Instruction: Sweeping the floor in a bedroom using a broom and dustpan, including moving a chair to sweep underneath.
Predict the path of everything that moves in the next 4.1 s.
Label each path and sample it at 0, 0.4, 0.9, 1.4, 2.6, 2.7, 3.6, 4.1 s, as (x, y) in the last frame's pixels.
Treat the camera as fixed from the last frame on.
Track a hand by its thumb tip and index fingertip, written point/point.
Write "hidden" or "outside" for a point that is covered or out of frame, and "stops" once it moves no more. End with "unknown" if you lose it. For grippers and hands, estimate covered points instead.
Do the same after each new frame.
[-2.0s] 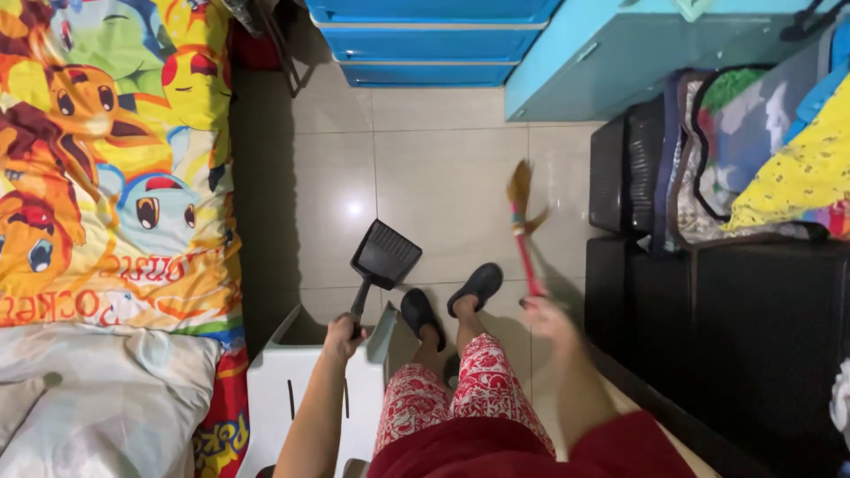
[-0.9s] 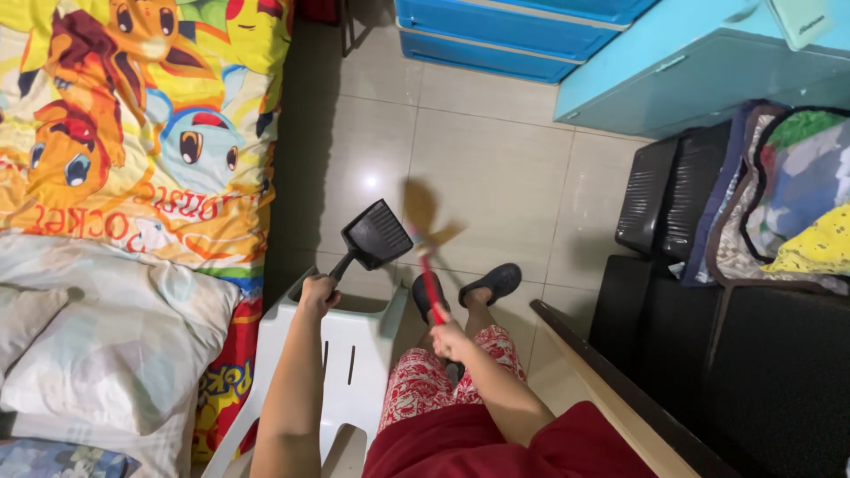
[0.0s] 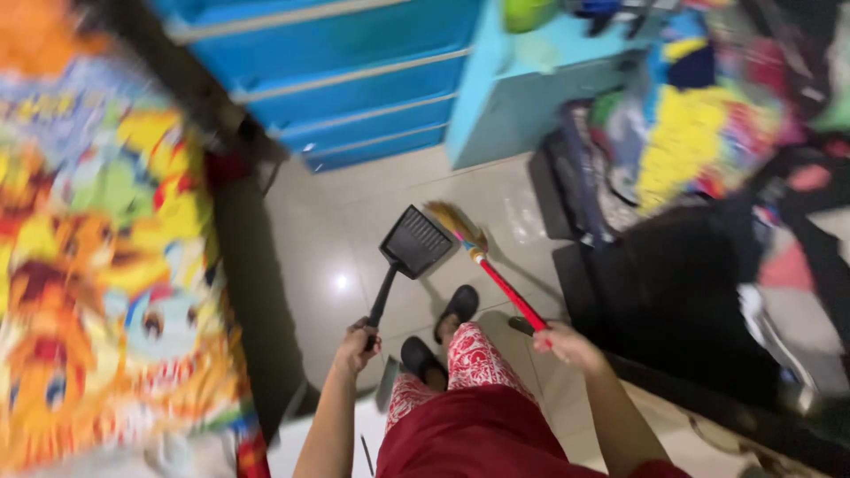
red-handled straw broom: (489, 268) (565, 256) (593, 292) (610, 345) (657, 460) (650, 455) (640, 471) outside
black dustpan: (412, 250) (529, 229) (579, 245) (593, 289) (642, 404) (651, 408) (667, 408) (662, 408)
tan door with metal knob: (711, 418) (711, 418) outside outside outside outside outside outside
left hand: (375, 327)/(371, 312) (470, 261)/(469, 258) (528, 232)/(529, 230) (553, 250)/(554, 248) (614, 361)/(614, 358) (624, 364)/(626, 360) (640, 370)/(637, 368) (630, 367)/(627, 366)
right hand: (533, 334)/(533, 336) (583, 320)/(580, 328) (573, 333)/(573, 330) (566, 390)/(572, 392) outside (587, 477)/outside outside outside

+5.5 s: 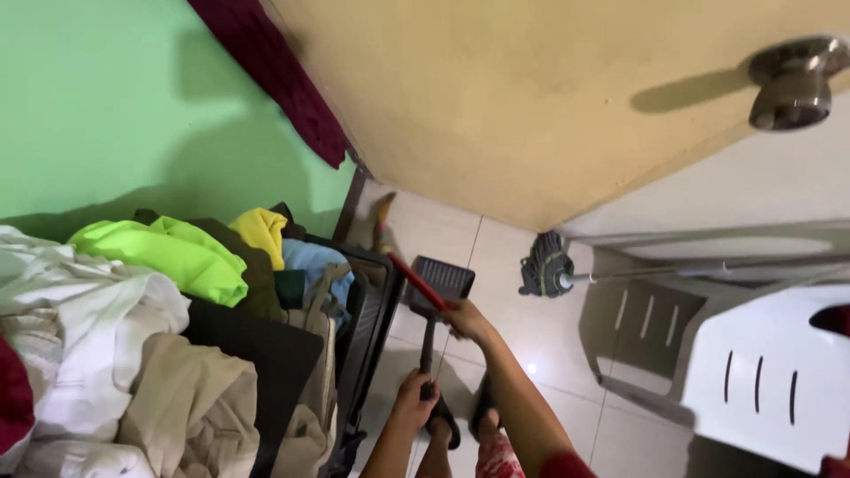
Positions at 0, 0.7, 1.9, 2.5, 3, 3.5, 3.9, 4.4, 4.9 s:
red-handled straw broom: (401, 264) (422, 255) (397, 202) (405, 198) (442, 231) (420, 221) (415, 219) (452, 250) (472, 270)
black dustpan: (437, 296) (432, 297) (435, 287) (432, 304) (424, 313) (428, 311) (423, 311) (428, 311) (427, 331)
left hand: (429, 370)/(428, 367) (437, 355)/(435, 353) (431, 352)/(429, 351) (422, 370)/(423, 368) (419, 370)/(417, 371) (425, 371)/(426, 370) (425, 366)/(428, 366) (422, 370)/(424, 368) (410, 373)/(413, 371)
right hand: (441, 310)/(433, 302) (493, 336)/(489, 303) (446, 226)/(444, 220) (474, 215)/(462, 206) (498, 231)/(485, 228) (470, 249)/(460, 236) (472, 235)/(462, 231) (511, 251)/(500, 250) (517, 319)/(510, 306)

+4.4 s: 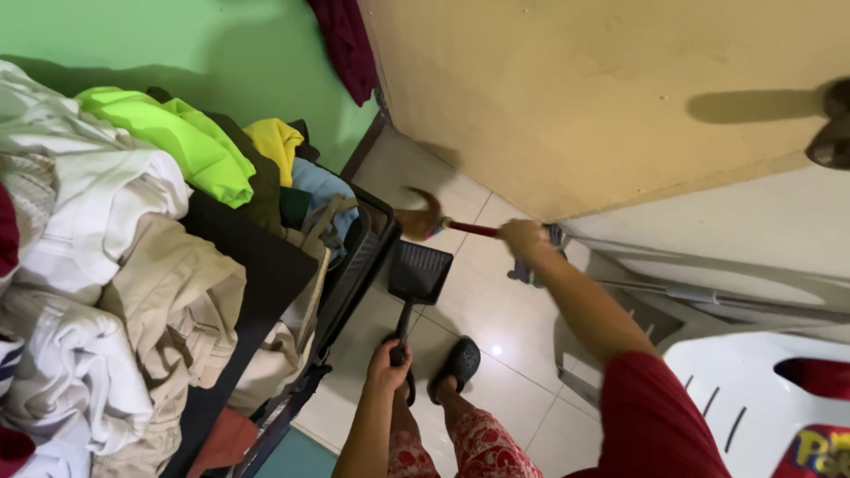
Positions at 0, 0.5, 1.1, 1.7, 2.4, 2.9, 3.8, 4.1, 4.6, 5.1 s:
red-handled straw broom: (456, 226) (470, 250) (405, 188) (408, 191) (495, 252) (470, 269) (477, 277) (491, 266) (482, 308) (465, 314)
black dustpan: (417, 280) (412, 299) (405, 298) (394, 297) (396, 309) (398, 312) (401, 310) (401, 309) (402, 313) (393, 323)
left hand: (397, 334)/(399, 333) (385, 334)/(388, 334) (375, 343)/(379, 342) (388, 336)/(388, 339) (387, 342)/(387, 342) (385, 339)/(385, 340) (382, 346)/(384, 346) (384, 338)/(383, 338) (377, 349)/(377, 349) (375, 347)/(376, 347)
right hand: (514, 242)/(503, 237) (502, 309)/(498, 294) (454, 249)/(445, 223) (479, 248)/(466, 225) (519, 323)/(518, 311) (491, 351)/(490, 337) (531, 326)/(528, 314) (508, 328)/(505, 319) (511, 403)/(507, 393) (503, 380)/(499, 364)

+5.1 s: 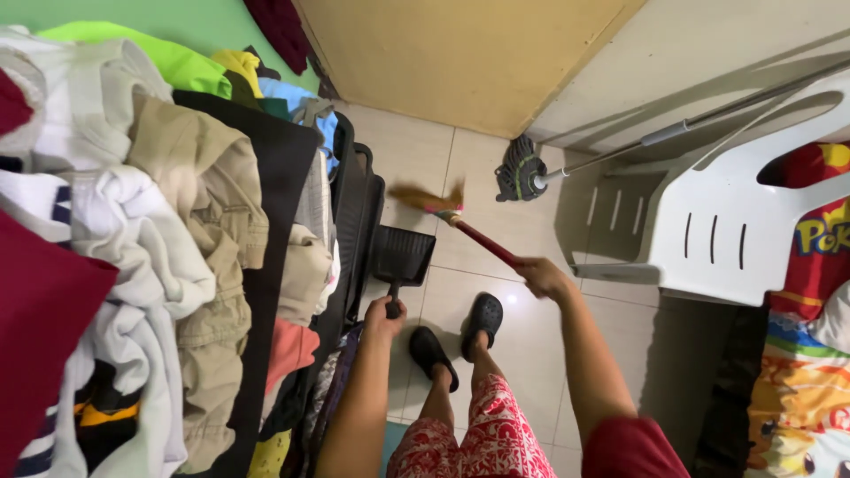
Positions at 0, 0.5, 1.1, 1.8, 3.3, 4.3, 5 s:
red-handled straw broom: (462, 226) (440, 226) (490, 182) (417, 141) (448, 222) (457, 246) (522, 254)
black dustpan: (400, 263) (398, 264) (398, 263) (395, 252) (402, 251) (385, 305) (406, 307)
left hand: (391, 290)/(392, 291) (387, 286)/(388, 287) (386, 293)/(388, 294) (389, 291)/(391, 292) (391, 293)/(394, 292) (370, 344)/(373, 344) (393, 357)/(390, 356)
right hand: (517, 269)/(509, 259) (475, 281)/(474, 276) (513, 238)/(509, 231) (453, 180)/(449, 173) (502, 249)/(499, 247) (490, 303)/(484, 296) (554, 314)/(546, 304)

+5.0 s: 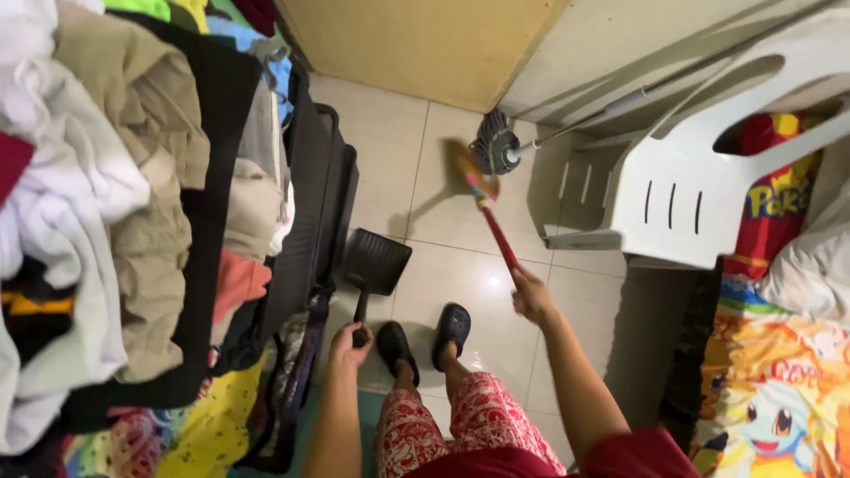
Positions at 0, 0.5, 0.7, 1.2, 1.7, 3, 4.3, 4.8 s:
red-handled straw broom: (487, 214) (442, 270) (457, 228) (416, 281) (432, 283) (411, 260) (476, 284) (467, 383)
black dustpan: (375, 268) (378, 281) (376, 283) (371, 292) (362, 322) (381, 354) (406, 410) (407, 422)
left hand: (361, 316)/(359, 315) (360, 315)/(359, 317) (361, 315)/(362, 316) (355, 328)/(357, 329) (347, 360)/(347, 359) (380, 381)/(382, 380) (417, 454)/(415, 451) (413, 465)/(413, 461)
right hand: (516, 271)/(510, 263) (497, 311)/(490, 305) (500, 284)/(494, 279) (466, 316)/(461, 306) (467, 341)/(463, 332) (458, 293)/(452, 287) (520, 313)/(513, 306) (554, 422)/(537, 398)

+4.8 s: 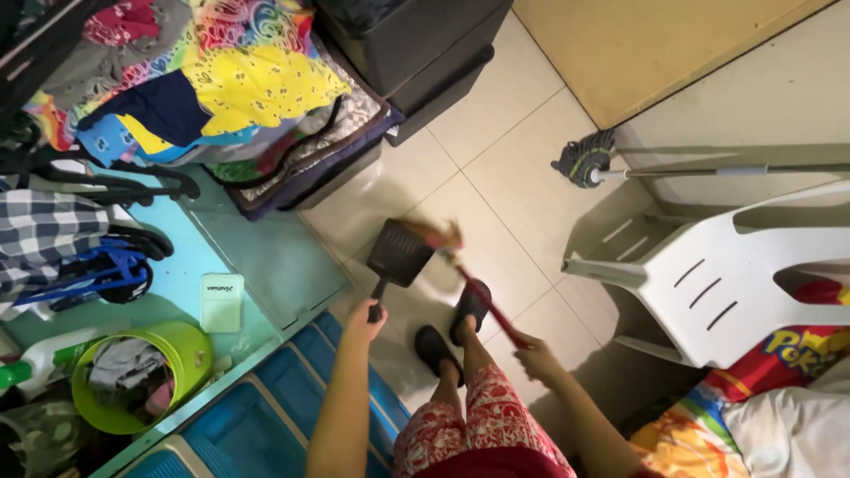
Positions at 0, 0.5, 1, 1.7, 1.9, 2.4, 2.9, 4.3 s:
red-handled straw broom: (465, 274) (444, 289) (501, 264) (497, 214) (427, 226) (472, 285) (458, 315) (671, 238)
black dustpan: (397, 259) (390, 274) (389, 292) (383, 303) (380, 309) (381, 302) (397, 313) (552, 219)
left hand: (376, 293)/(376, 293) (376, 305)/(372, 304) (371, 332)/(366, 330) (374, 363)/(372, 363) (377, 363)/(374, 363) (375, 356)/(373, 356) (381, 345)/(380, 347) (518, 248)/(515, 246)
right hand: (514, 352)/(511, 328) (468, 358)/(464, 336) (514, 332)/(510, 332) (513, 262)/(515, 245) (457, 269)/(455, 257) (553, 359)/(540, 334) (483, 383)/(482, 364) (657, 282)/(651, 277)

